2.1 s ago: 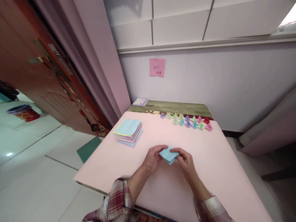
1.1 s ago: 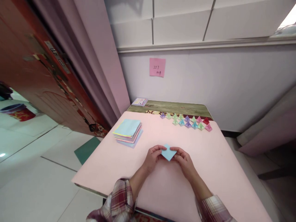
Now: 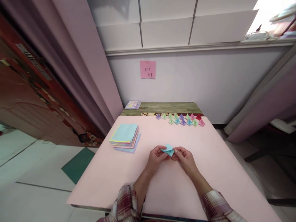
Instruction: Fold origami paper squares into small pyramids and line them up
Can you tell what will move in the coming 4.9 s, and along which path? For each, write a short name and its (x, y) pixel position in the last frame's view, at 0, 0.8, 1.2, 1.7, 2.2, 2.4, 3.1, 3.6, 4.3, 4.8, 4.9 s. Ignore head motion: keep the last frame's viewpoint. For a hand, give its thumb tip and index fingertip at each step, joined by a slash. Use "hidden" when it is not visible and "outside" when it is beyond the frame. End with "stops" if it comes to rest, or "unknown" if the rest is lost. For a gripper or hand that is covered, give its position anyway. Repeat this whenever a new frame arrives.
light blue folded origami paper: (169, 150) (170, 154) (170, 155) (170, 158) (170, 152) (172, 154) (171, 154) (170, 156) (172, 158) (173, 151) (174, 150)
left hand: (169, 154)/(167, 149) (168, 153)/(166, 151) (169, 151)/(165, 148) (171, 151)/(168, 153) (169, 148)/(167, 150) (172, 150)/(171, 152) (172, 153)/(165, 146) (173, 154)/(167, 149) (172, 156)/(167, 152) (166, 147)/(166, 150) (167, 150)/(168, 151)
right hand: (176, 151)/(173, 151) (174, 148)/(173, 151) (174, 148)/(175, 150) (175, 152)/(173, 149) (175, 154)/(173, 156) (174, 154)/(173, 156) (179, 148)/(173, 151) (173, 155)/(172, 157) (175, 155)/(176, 158) (178, 151)/(178, 154) (179, 151)/(178, 153)

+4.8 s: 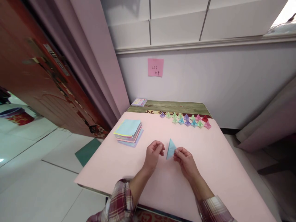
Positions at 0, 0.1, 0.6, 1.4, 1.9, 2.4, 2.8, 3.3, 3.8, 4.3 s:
light blue folded origami paper: (171, 149) (172, 149) (172, 149) (171, 150) (171, 151) (170, 154) (168, 155) (169, 155) (168, 156) (167, 153)
left hand: (164, 145)/(164, 147) (165, 147)/(165, 149) (168, 149)/(170, 150) (169, 151)/(169, 154) (170, 152)/(171, 155) (170, 155)/(171, 157) (169, 157)/(168, 159) (167, 155)/(165, 157) (169, 155)/(165, 154) (170, 157)/(167, 157)
right hand: (176, 150)/(176, 154) (177, 150)/(177, 152) (176, 151)/(176, 153) (181, 147)/(179, 158) (173, 152)/(173, 149) (175, 151)/(172, 156) (170, 156)/(171, 158) (173, 153)/(172, 157) (170, 155)/(172, 156) (169, 156)/(170, 157)

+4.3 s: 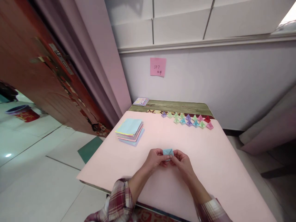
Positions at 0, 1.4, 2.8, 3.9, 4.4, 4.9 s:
left hand: (171, 156)/(167, 156) (169, 152)/(165, 146) (169, 152)/(168, 152) (168, 153)/(166, 154) (163, 147)/(162, 150) (168, 149)/(167, 152)
right hand: (170, 155)/(170, 156) (173, 153)/(173, 153) (172, 152)/(172, 152) (171, 154)/(170, 158) (179, 149)/(178, 149) (174, 152)/(172, 153)

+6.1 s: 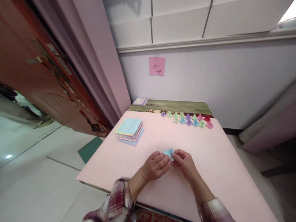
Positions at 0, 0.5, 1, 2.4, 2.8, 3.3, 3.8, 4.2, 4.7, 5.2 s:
left hand: (167, 164)/(173, 163) (168, 155)/(169, 154) (169, 160)/(170, 160) (166, 152)/(166, 151) (163, 155)/(165, 156) (164, 154)/(164, 155) (163, 151)/(163, 152) (163, 150)/(164, 149) (164, 151)/(165, 154) (163, 152)/(164, 153)
right hand: (172, 154)/(173, 157) (173, 154)/(170, 154) (171, 156)/(170, 158) (173, 152)/(173, 152) (171, 156)/(168, 153) (170, 155)/(169, 155) (170, 151)/(171, 152) (171, 151)/(170, 152) stops

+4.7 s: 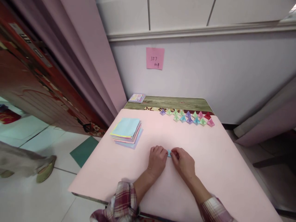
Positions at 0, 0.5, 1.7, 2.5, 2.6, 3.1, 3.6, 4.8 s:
light blue folded origami paper: (169, 154) (167, 153) (169, 150) (172, 152) (172, 149) (172, 148) (173, 148) (180, 153)
left hand: (166, 153)/(167, 156) (165, 154)/(166, 155) (169, 146)/(166, 149) (172, 144)/(170, 148) (168, 142)/(167, 146) (172, 150)/(170, 148) (174, 150)/(171, 150) (182, 155)/(178, 153)
right hand: (173, 153)/(173, 153) (171, 153)/(171, 153) (170, 149)/(173, 145) (174, 149)/(173, 152) (176, 148)/(174, 150) (176, 148)/(174, 148) (176, 148)/(175, 148) (179, 148)/(177, 152)

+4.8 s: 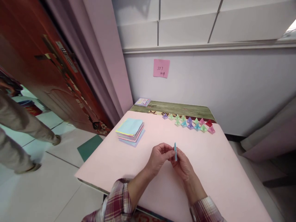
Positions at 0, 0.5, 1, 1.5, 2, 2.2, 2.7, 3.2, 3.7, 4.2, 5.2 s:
light blue folded origami paper: (175, 152) (174, 152) (169, 148) (168, 149) (168, 149) (167, 148) (166, 152) (165, 153) (166, 153) (162, 155) (167, 152)
left hand: (176, 152)/(174, 151) (176, 154)/(174, 152) (166, 150)/(166, 150) (166, 150)/(166, 151) (170, 149)/(169, 152) (167, 147)/(167, 151) (165, 150)/(164, 155) (167, 153)/(164, 149) (169, 157)/(165, 157) (163, 149)/(161, 148) (168, 150)/(165, 151)
right hand: (175, 147)/(173, 152) (175, 148)/(173, 151) (173, 148)/(170, 149) (173, 149)/(170, 150) (173, 151)/(171, 149) (172, 151)/(169, 151) (168, 152)/(166, 152) (168, 152)/(169, 151) (169, 151)/(168, 154) (167, 155)/(165, 149) (171, 150)/(170, 152)

